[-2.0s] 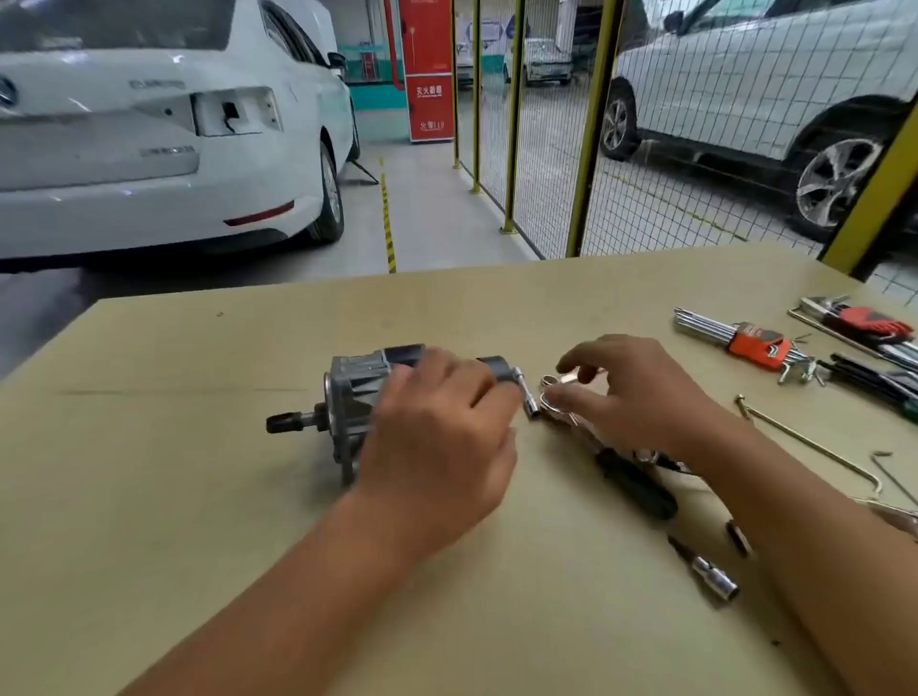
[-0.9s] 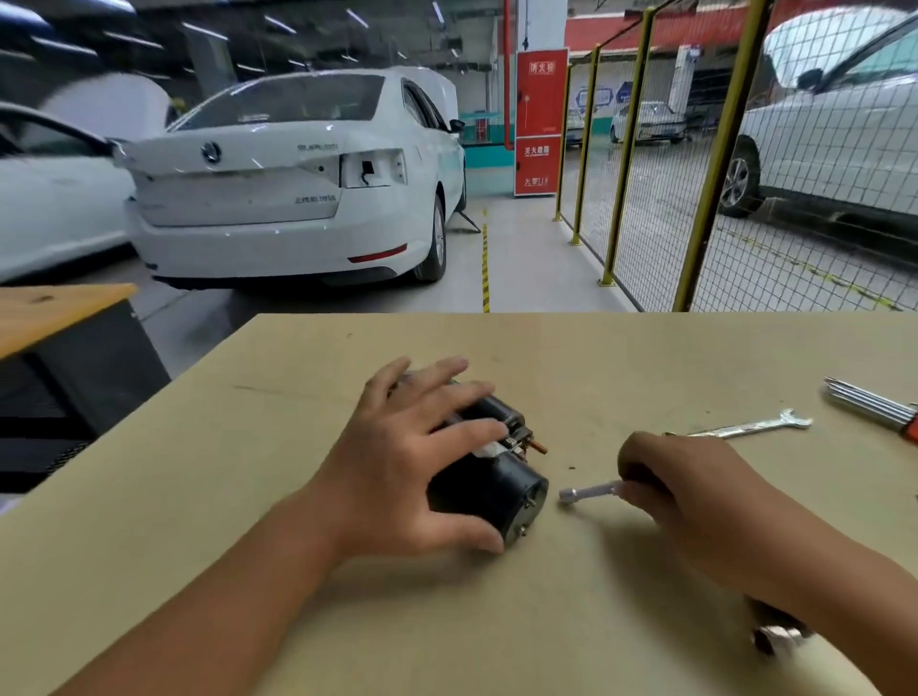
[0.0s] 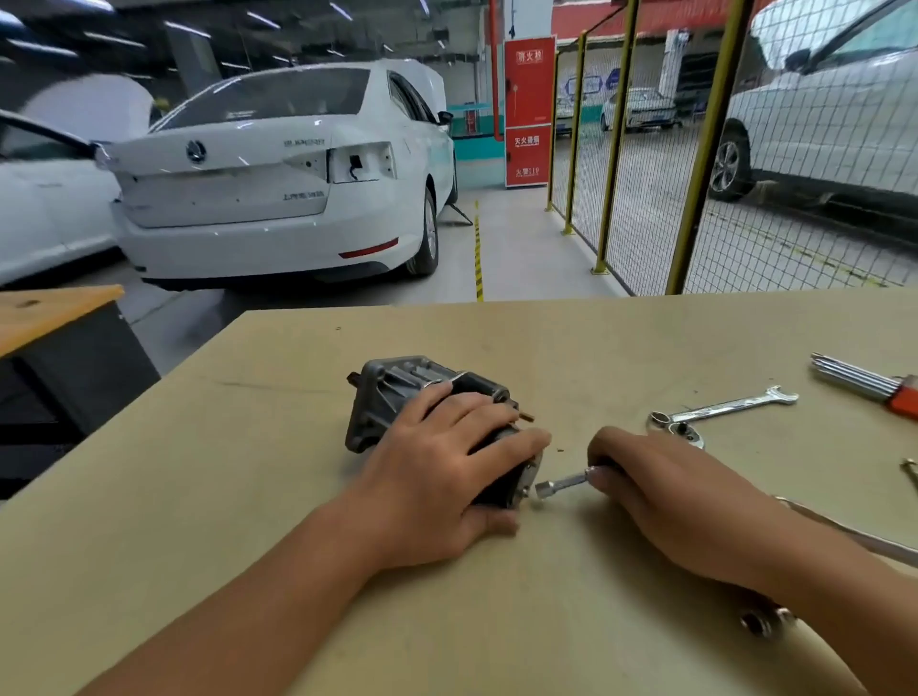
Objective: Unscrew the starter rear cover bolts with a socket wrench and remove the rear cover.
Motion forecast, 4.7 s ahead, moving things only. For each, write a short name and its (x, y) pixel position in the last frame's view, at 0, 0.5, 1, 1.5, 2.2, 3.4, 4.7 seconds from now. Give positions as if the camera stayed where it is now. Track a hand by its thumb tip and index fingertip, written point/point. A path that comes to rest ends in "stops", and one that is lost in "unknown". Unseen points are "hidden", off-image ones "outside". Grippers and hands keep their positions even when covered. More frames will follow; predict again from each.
starter motor: (430, 416) (425, 427) (423, 431) (424, 434) (428, 440) (436, 444) (429, 447)
round black rear cover: (522, 474) (526, 445) (520, 438) (519, 436) (527, 444) (524, 437) (528, 447)
slim silver socket with extension: (574, 481) (580, 461) (576, 453) (574, 469) (573, 473) (577, 472) (588, 491)
left hand: (514, 517)/(527, 432) (543, 474)/(514, 399) (537, 467)/(504, 389) (538, 466)/(497, 391) (547, 474)/(505, 397) (536, 473)/(508, 383) (541, 491)/(516, 401)
right hand: (588, 471)/(602, 481) (597, 443)/(613, 482) (595, 437)/(617, 491) (591, 448)/(617, 500) (576, 465)/(580, 486) (579, 461)/(576, 478) (544, 473)/(572, 503)

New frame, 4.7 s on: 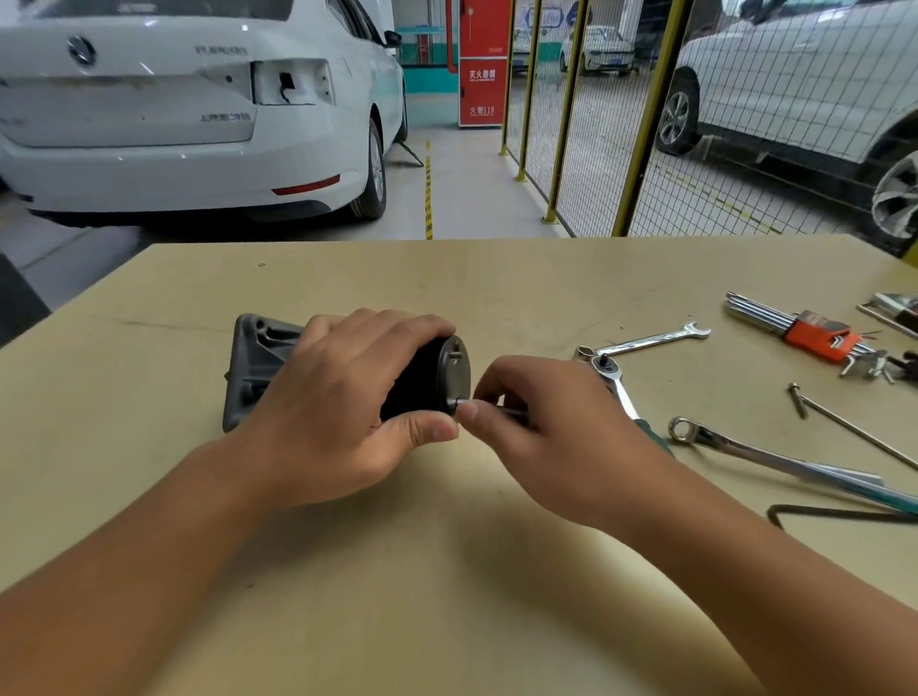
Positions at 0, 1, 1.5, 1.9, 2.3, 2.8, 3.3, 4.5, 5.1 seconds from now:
starter motor: (344, 376) (337, 377) (325, 383) (353, 325) (402, 304) (405, 320) (406, 319) (407, 309) (408, 310)
round black rear cover: (449, 375) (446, 396) (430, 409) (419, 288) (436, 199) (454, 235) stops
slim silver socket with extension: (502, 412) (479, 420) (460, 427) (502, 263) (480, 131) (504, 185) (502, 204) (493, 227) (495, 223)
left hand: (459, 415)/(440, 329) (456, 431)/(436, 344) (424, 457)/(411, 366) (445, 341)/(415, 267) (441, 228)/(445, 212) (473, 301)/(462, 242) (458, 314)/(465, 254) (453, 321)/(468, 224) (454, 315)/(465, 222)
right hand: (463, 398)/(490, 427) (458, 417)/(468, 427) (446, 432)/(461, 440) (441, 305)/(465, 294) (440, 160)/(442, 159) (485, 193)/(487, 162) (495, 205)/(485, 208) (455, 245)/(482, 243) (467, 257)/(463, 231)

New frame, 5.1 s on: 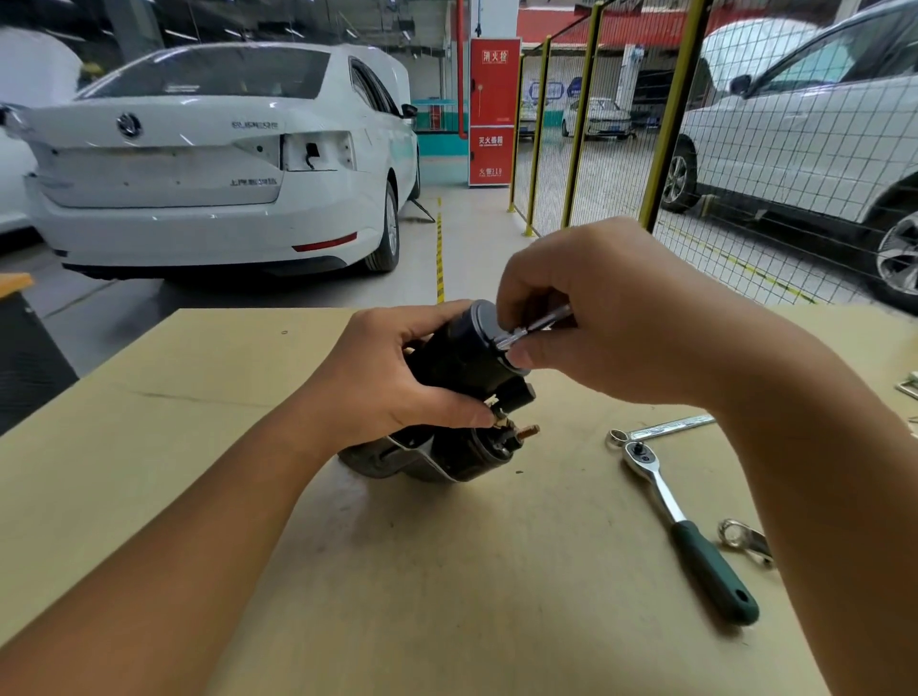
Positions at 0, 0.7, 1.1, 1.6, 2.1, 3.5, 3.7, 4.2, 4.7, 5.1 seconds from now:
starter motor: (442, 405) (440, 404) (451, 412) (450, 431) (457, 428) (447, 412) (447, 414) (446, 414) (345, 388) (339, 390)
round black rear cover: (491, 334) (495, 336) (508, 342) (516, 354) (509, 332) (487, 328) (498, 339) (495, 339) (384, 315) (371, 314)
slim silver socket with extension: (536, 326) (542, 327) (573, 369) (579, 330) (584, 293) (554, 322) (550, 392) (541, 551) (424, 554) (489, 527)
small metal nut: hidden hidden hidden hidden hidden (375, 508) (375, 508) (375, 508) (375, 508) (389, 531)
left hand: (490, 412)/(500, 315) (491, 414)/(500, 310) (493, 397)/(509, 312) (510, 324)/(517, 327) (545, 346)/(509, 328) (525, 397)/(505, 310) (526, 397)/(499, 310) (521, 396)/(497, 310) (415, 357)/(384, 286) (400, 358)/(371, 281)
right hand: (507, 357)/(504, 333) (511, 352)/(522, 335) (549, 380)/(568, 377) (565, 449)/(585, 441) (566, 330)/(567, 321) (495, 335)/(501, 338) (587, 384)/(602, 421) (462, 573)/(498, 515) (376, 551)/(379, 492) (391, 527)/(392, 529)

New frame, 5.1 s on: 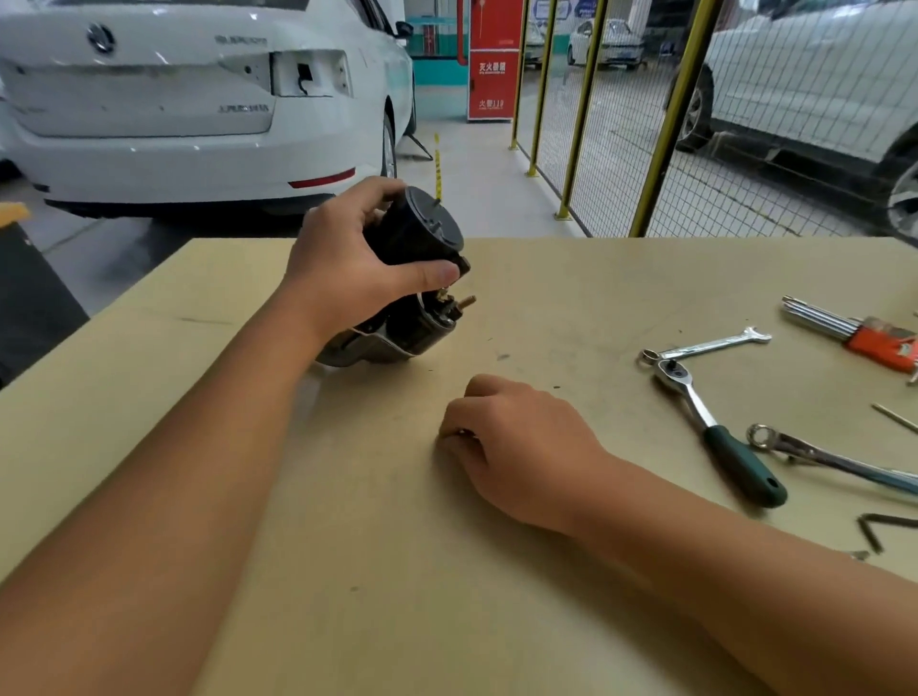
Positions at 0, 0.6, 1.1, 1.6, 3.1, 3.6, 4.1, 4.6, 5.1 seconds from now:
starter motor: (394, 301) (449, 338) (461, 384) (462, 395) (453, 406) (443, 402) (442, 419) (434, 405) (428, 396)
round black rear cover: (429, 222) (506, 255) (549, 316) (569, 337) (617, 392) (610, 387) stops
slim silver socket with extension: (547, 428) (645, 390) hidden hidden hidden (656, 416) (656, 457) (686, 512) (686, 512)
small metal nut: (445, 435) (577, 423) stops
left hand: (459, 267)/(422, 191) (525, 296)/(505, 244) (557, 363)/(560, 321) (557, 388)/(564, 340) (528, 400)/(551, 356) (544, 369)/(541, 345) (520, 378)/(512, 337) (511, 523)/(489, 352) (498, 497)/(500, 413)
right hand: (447, 430)/(445, 434) (582, 386)/(590, 397) (573, 296)/(553, 289) (559, 330)/(566, 331) (600, 414)/(618, 370) (630, 436)/(610, 410) (614, 474)/(598, 440) (604, 438)/(612, 426) (799, 382)/(794, 363)

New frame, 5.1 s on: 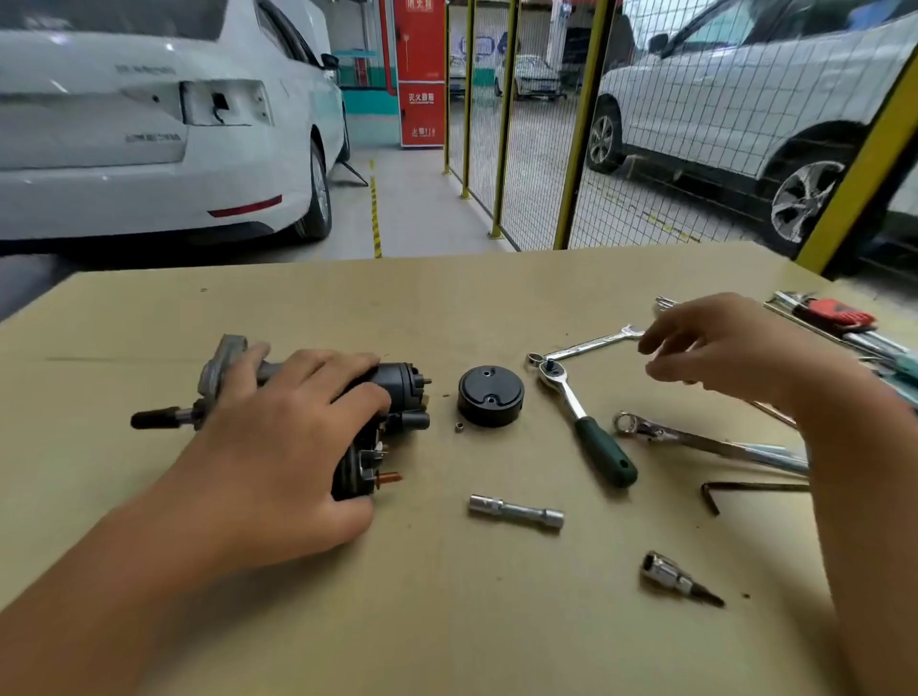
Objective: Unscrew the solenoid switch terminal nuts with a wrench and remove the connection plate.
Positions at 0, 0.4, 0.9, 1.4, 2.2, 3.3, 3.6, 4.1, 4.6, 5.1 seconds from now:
starter motor: (294, 416) (290, 427) (290, 427) (290, 427) (290, 427) (301, 429) (297, 426) (302, 413) (348, 403) (350, 404)
slim silver socket with extension: (516, 512) (540, 517) (546, 432) (552, 425) (560, 413) (537, 410) stops
silver combination wrench: (585, 347) (585, 347) (597, 365) (613, 368) (633, 341) (498, 496) (483, 530) (486, 514) (479, 457) (477, 465)
left hand: (368, 510)/(375, 426) (505, 505)/(479, 505) (521, 394)/(528, 400) (544, 433)/(585, 369) (568, 422)/(554, 431) (356, 513)/(336, 361) (353, 514)/(372, 361) (351, 495)/(334, 358) (411, 500)/(358, 339) (416, 493)/(347, 339)
right hand: (648, 372)/(641, 355) (613, 347)/(596, 312) (619, 373)/(632, 355) (661, 379)/(664, 367) (674, 319)/(675, 340) (440, 396)/(429, 411) (412, 453)/(407, 474) (418, 427)/(408, 445) (436, 420)/(443, 426) (440, 426)/(445, 448)

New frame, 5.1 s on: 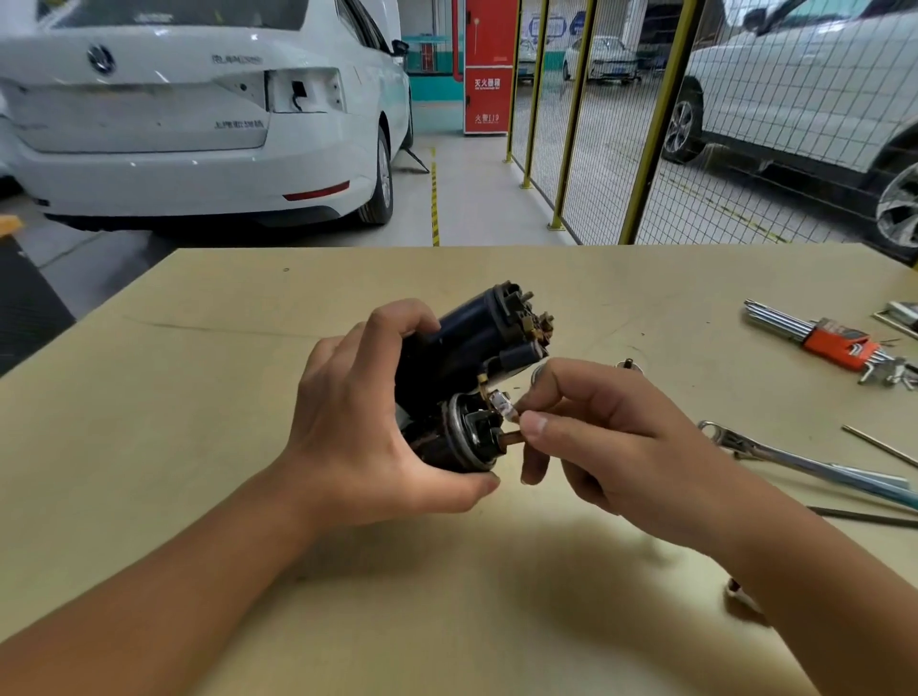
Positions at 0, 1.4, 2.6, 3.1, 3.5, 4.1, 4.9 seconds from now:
starter motor: (438, 387) (436, 369) (331, 326) (343, 331) (323, 363) (328, 354) (362, 360)
silver combination wrench: (574, 459) hidden (486, 357) (492, 407) (467, 304) (433, 328) (411, 324)
left hand: (498, 480)/(439, 324) (507, 433)/(427, 328) (367, 374)/(349, 296) (383, 377)/(356, 315) (324, 392)/(376, 316) (319, 373)/(352, 302) (360, 358)/(386, 302)
right hand: (528, 417)/(531, 439) (505, 377)/(498, 355) (408, 303)/(431, 302) (450, 329)/(444, 323) (427, 291)/(430, 291) (374, 305)/(377, 332) (355, 318)/(338, 333)

